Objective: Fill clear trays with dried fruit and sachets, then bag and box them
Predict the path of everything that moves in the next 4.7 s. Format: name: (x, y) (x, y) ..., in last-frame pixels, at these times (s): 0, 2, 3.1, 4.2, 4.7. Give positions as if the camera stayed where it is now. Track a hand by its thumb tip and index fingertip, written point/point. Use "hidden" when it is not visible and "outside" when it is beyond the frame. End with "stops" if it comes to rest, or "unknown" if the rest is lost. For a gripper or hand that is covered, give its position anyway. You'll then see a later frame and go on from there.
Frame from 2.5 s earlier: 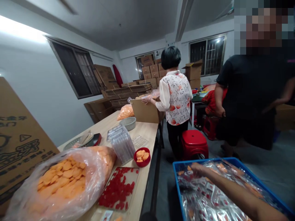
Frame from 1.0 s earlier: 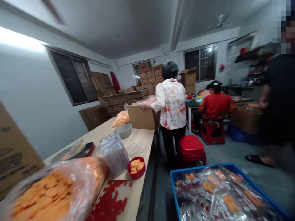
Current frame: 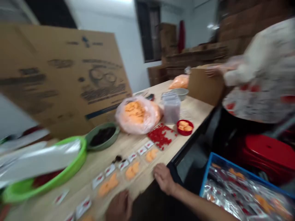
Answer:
left hand: (126, 197)/(129, 195) (95, 177)/(97, 174) (98, 177)/(101, 174) (85, 178)/(87, 174) (117, 165)/(119, 162)

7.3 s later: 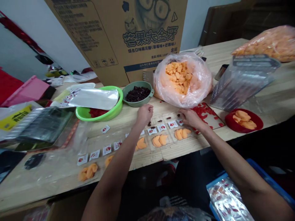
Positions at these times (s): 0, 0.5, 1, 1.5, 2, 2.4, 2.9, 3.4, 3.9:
left hand: (152, 110)/(154, 109) (150, 121)/(148, 122) (148, 121)/(149, 122) (147, 119)/(147, 121) (142, 117)/(143, 118) (149, 123)/(150, 123) (146, 118)/(146, 117) (148, 123)/(149, 122) (147, 118)/(145, 119)
right hand: (182, 117)/(178, 115) (157, 127)/(155, 125) (164, 120)/(163, 119) (178, 118)/(174, 117) (172, 120)/(169, 118) (171, 120)/(169, 119) (170, 118)/(170, 117) (157, 125)/(154, 123) (156, 121)/(153, 120)

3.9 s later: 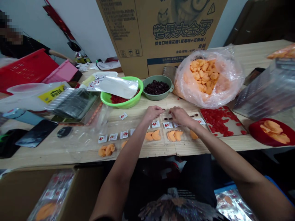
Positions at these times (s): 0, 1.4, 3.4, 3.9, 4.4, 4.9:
left hand: (164, 111)/(162, 112) (125, 125)/(127, 127) unknown
right hand: (172, 116)/(169, 114) (137, 123)/(136, 124) outside outside unknown

